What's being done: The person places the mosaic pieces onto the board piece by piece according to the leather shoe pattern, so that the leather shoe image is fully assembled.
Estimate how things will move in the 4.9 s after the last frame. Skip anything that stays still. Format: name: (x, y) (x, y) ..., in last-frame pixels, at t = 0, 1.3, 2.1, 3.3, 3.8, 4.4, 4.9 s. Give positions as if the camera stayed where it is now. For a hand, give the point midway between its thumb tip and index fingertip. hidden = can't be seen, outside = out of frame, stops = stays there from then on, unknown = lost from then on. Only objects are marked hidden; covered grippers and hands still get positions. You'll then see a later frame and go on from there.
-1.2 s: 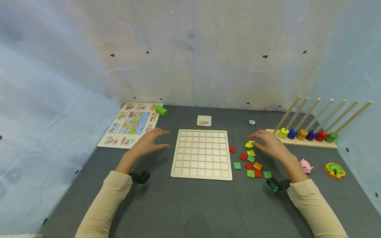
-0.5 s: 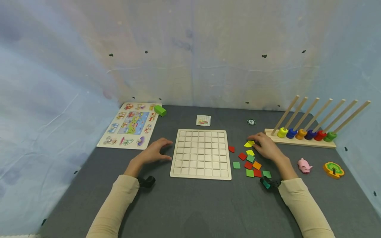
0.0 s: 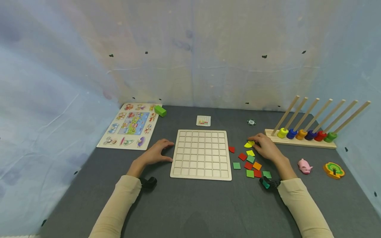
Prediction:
yellow mosaic piece: (251, 143) (215, 142) (187, 150) stops
right hand: (249, 143) (213, 141) (185, 148) (195, 146) (223, 142) (245, 144) (244, 143)

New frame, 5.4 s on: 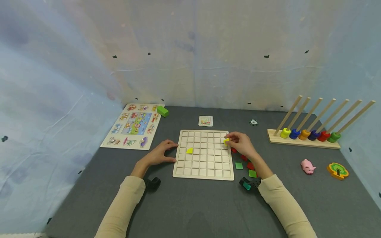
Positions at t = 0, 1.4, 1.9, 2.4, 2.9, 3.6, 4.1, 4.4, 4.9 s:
yellow mosaic piece: (226, 141) (202, 151) stops
orange square tile: (259, 166) (259, 166) (259, 166) (259, 166) (259, 166) (259, 166) (260, 164) (261, 162) (232, 154)
right hand: (223, 141) (199, 151) (201, 149) (217, 145) (237, 151) (254, 163) (258, 165) (258, 163) (229, 155)

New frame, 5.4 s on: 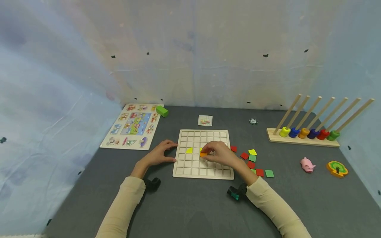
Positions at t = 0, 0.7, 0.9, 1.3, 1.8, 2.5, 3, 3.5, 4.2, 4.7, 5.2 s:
orange square tile: (203, 155) (189, 158) stops
yellow square tile: (252, 152) (252, 152) (252, 152) (252, 152) (252, 152) (252, 152) (252, 152) (251, 153) (215, 151) (197, 158) (195, 157)
right hand: (200, 156) (188, 161) (187, 160) (187, 159) (197, 151) (229, 149) (246, 151) (248, 153) (212, 151) (194, 158) (194, 160)

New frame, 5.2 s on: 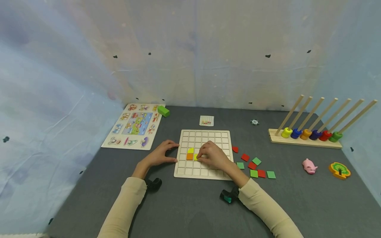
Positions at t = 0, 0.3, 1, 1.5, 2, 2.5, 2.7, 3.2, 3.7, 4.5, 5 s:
green square tile: (240, 165) (240, 165) (240, 165) (240, 165) (240, 165) (235, 162) (226, 158) (198, 162) (190, 165) stops
right hand: (195, 160) (194, 157) (222, 147) (235, 159) (237, 167) (233, 163) (224, 160) (196, 163) (188, 168) (188, 165) (204, 158)

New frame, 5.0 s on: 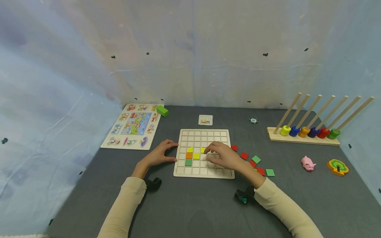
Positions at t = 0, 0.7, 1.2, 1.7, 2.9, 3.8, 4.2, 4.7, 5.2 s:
red square tile: (244, 156) (244, 156) (244, 156) (237, 153) (197, 165) stops
right hand: (203, 157) (233, 155) (240, 157) (233, 155) (195, 168) (202, 156) (222, 152) (239, 156) (249, 164)

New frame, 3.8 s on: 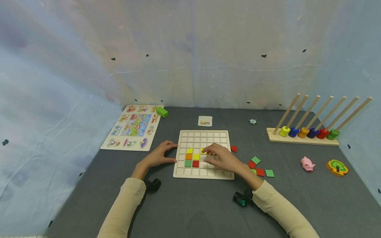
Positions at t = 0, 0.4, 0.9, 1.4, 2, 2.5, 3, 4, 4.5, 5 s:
red square tile: (251, 165) (251, 165) (251, 165) (251, 164) (246, 159) (225, 153) (208, 158) (203, 164) stops
right hand: (201, 157) (222, 153) (239, 156) (248, 164) (243, 160) (222, 155) (205, 161) (201, 167) (217, 156) (236, 157)

